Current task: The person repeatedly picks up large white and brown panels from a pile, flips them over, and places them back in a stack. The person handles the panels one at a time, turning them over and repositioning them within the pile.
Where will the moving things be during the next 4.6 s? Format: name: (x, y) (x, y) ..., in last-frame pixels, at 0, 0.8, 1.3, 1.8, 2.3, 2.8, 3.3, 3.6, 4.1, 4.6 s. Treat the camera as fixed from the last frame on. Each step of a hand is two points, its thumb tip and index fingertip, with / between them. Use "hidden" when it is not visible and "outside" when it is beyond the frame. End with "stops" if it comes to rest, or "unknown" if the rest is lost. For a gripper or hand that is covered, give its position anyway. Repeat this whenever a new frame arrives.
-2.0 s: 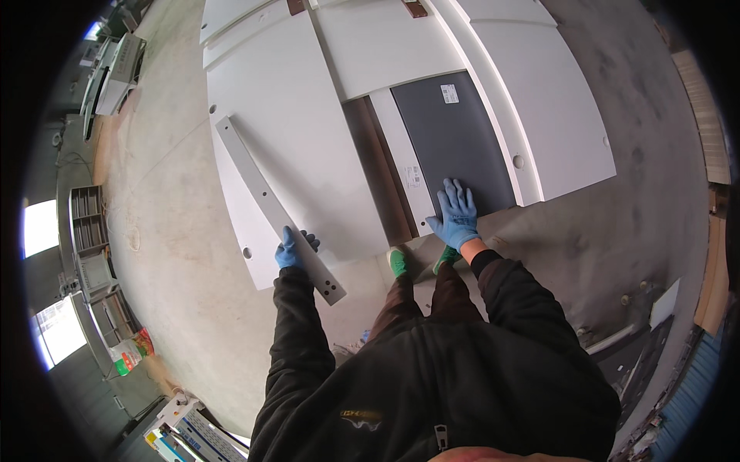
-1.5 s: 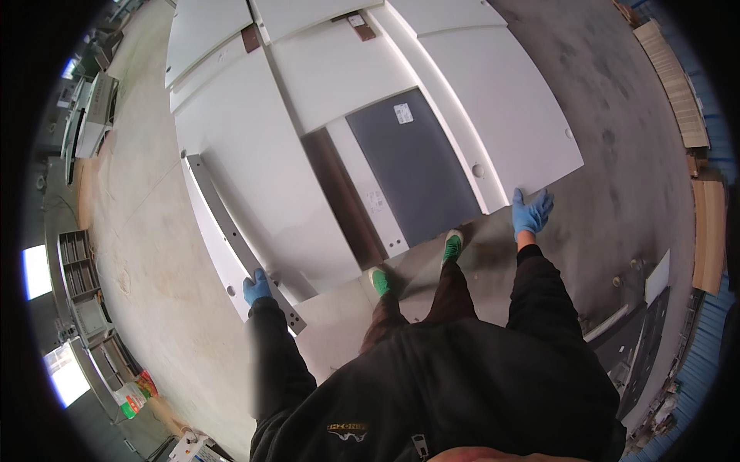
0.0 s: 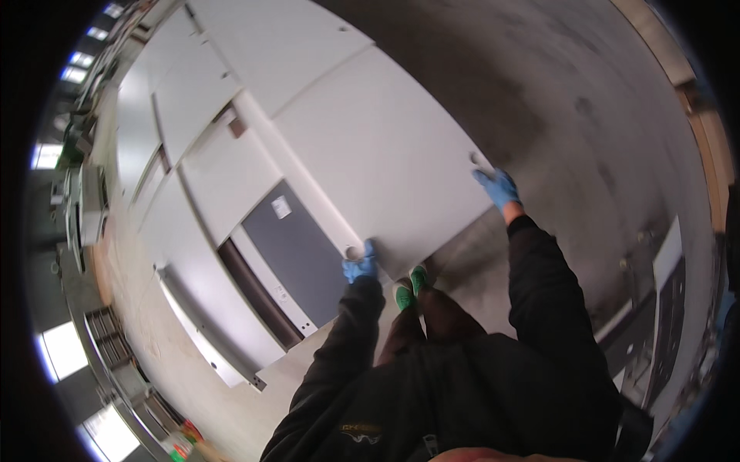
long white door panel: (283, 46) (283, 46) (283, 46) (283, 46) (283, 46) (283, 46) (283, 46) (260, 46) (257, 26) (263, 26)
left hand: (372, 239)/(350, 250) (412, 195)/(375, 211) (445, 173)/(406, 193) (414, 56)/(394, 70) (346, 12)/(361, 15) outside/(307, 3) (275, 4)/(295, 11) (281, 7)/(293, 11) stops
right hand: (474, 172)/(484, 178) (557, 188)/(556, 195) (556, 141)/(558, 149) (484, 39)/(488, 47) outside outside outside outside (205, 20)/(196, 24) (205, 19)/(202, 21)

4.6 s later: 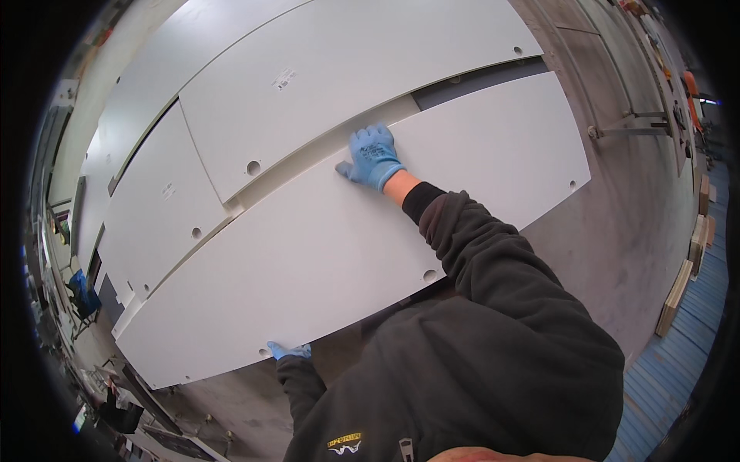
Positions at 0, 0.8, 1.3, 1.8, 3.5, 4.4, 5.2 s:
long white door panel: (335, 243) (342, 266) (355, 259) (355, 259) (351, 262) (349, 253) (358, 186)
left hand: (265, 341)/(282, 328) (275, 351)/(285, 336) (274, 349)/(281, 335) (291, 342)/(287, 342) (394, 323)/(380, 320) (414, 321)/(398, 319) (368, 292)/(354, 270)
right hand: (340, 166)/(360, 144) (371, 166)/(391, 158) (401, 161)/(431, 158) (430, 161)/(461, 161) (505, 111)/(519, 117) (503, 77)/(515, 83) (571, 122)/(577, 134)

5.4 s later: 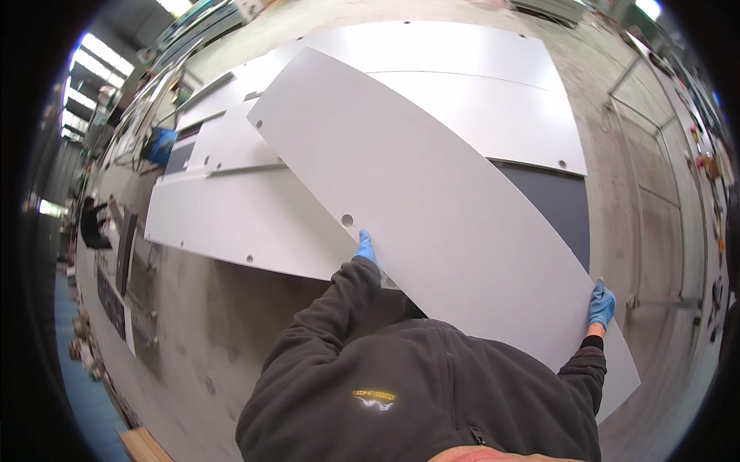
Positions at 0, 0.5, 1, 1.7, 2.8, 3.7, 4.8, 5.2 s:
long white door panel: (439, 219) (517, 188) (528, 189) (393, 216) (221, 323) (188, 272) (204, 223) (209, 221)
left hand: (364, 227)/(393, 228) (442, 174)/(456, 184) (460, 179)/(473, 193) (330, 227)/(348, 227) (209, 370)/(217, 359) (171, 306)/(179, 303) (197, 264)/(207, 266) (198, 258)/(211, 266)
right hand: (601, 278)/(601, 297) (604, 326)/(594, 343) (598, 355)/(585, 370) (609, 318)/(601, 330) (267, 214)/(292, 222) (249, 199)/(267, 210) (297, 182)/(308, 194) (224, 168)/(225, 164)

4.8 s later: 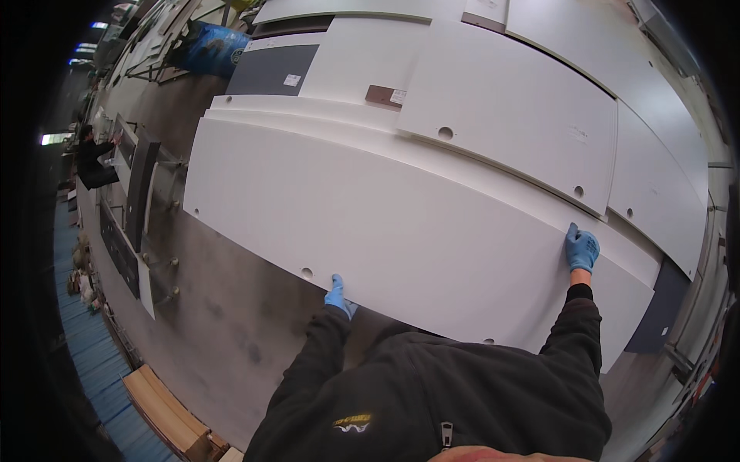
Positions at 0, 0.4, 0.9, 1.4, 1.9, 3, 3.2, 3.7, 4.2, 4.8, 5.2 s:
long white door panel: (405, 237) (389, 219) (323, 210) stops
short white door panel with two hinge holes: (515, 110) (508, 103) (504, 106) (507, 105) (489, 103) (364, 76) (263, 106) (161, 184) (146, 138) (146, 69) (173, 21)
left hand: (335, 273)/(348, 273) (346, 270)/(361, 276) (279, 294)/(281, 298) (275, 172)/(281, 165) (399, 92)/(377, 84) (252, 128)/(266, 133) (192, 179)/(206, 179) (150, 242)/(160, 241) (131, 181)/(139, 183) (130, 104)/(135, 106) (151, 54)/(156, 55)
right hand: (573, 224)/(576, 241) (463, 144)/(469, 139) (426, 137)/(441, 132) (427, 139)/(450, 140) (402, 130)/(409, 129) (434, 166)/(433, 149) (322, 164)/(324, 147) (171, 193)/(170, 197) (149, 140)/(151, 135) (150, 67)/(154, 64) (182, 19)/(184, 17)

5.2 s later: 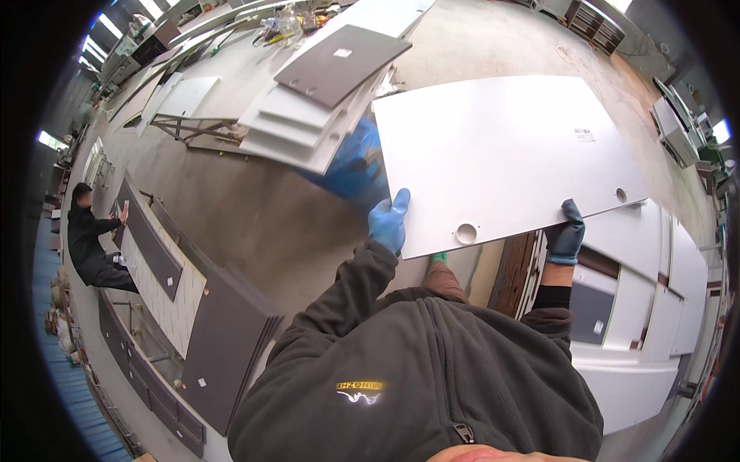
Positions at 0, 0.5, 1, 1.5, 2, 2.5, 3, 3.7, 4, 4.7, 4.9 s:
short white door panel with two hinge holes: (509, 159) (474, 60) (452, 24) (444, 5) (420, 13) (412, 21) (399, 23) (342, 57) (339, 47) stops
square brown door panel: (343, 64) (343, 64) (343, 64) (343, 64) (343, 64) (345, 63) (330, 53) (330, 78) (336, 53) outside outside
left hand: (404, 190)/(412, 198) (397, 100)/(402, 114) (401, 53)/(404, 62) (416, 27)/(422, 37) (407, 45)/(415, 52) (370, 73)/(377, 83) (343, 58)/(332, 72) (372, 91)/(356, 120) (367, 65)/(351, 84) outside outside/(412, 2)
right hand: (567, 203)/(562, 197) (527, 80)/(524, 77) (498, 34)/(497, 33) (481, 9)/(479, 9) (459, 10)/(457, 10) (452, 14)/(447, 13) (438, 15)/(436, 16) (378, 65)/(381, 72) (385, 41)/(385, 55) outside outside

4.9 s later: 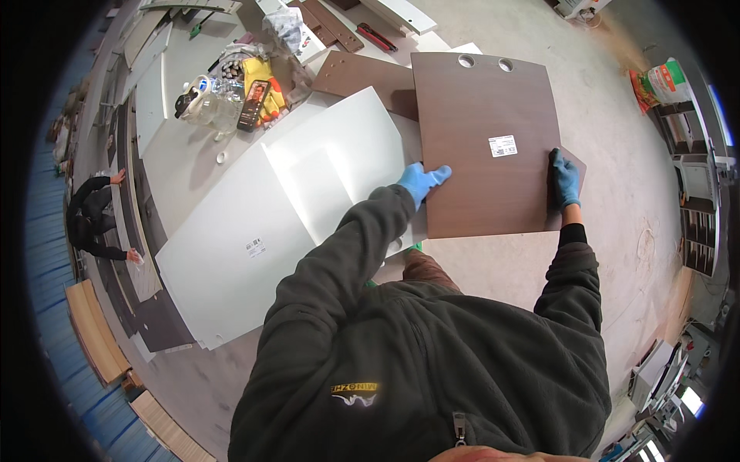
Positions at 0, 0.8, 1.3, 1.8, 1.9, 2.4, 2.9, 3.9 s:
short white door panel with two hinge holes: (231, 256) (231, 256) (231, 256) (231, 256) (231, 256) (231, 256) (231, 256) (238, 270)
square brown door panel: (486, 144) (477, 135) (468, 124) (472, 128) (473, 129) (473, 135) (465, 138) (439, 166)
long narrow brown plank: (387, 87) (381, 80) (508, 217) (509, 219) (521, 218) (521, 228) stops
left hand: (449, 168)/(444, 171) (440, 148)/(431, 171) (440, 151)/(434, 174) (441, 161)/(441, 172) (443, 162)/(443, 172) (439, 180)/(433, 188) (424, 217)/(407, 188) (257, 311)/(266, 305)
right hand: (553, 148)/(547, 167) (568, 157)/(577, 152) (530, 224)/(535, 228) (530, 215)/(532, 231) (542, 219)/(541, 235) (557, 208)/(563, 205) (539, 168)/(549, 162) (340, 268)/(333, 236)

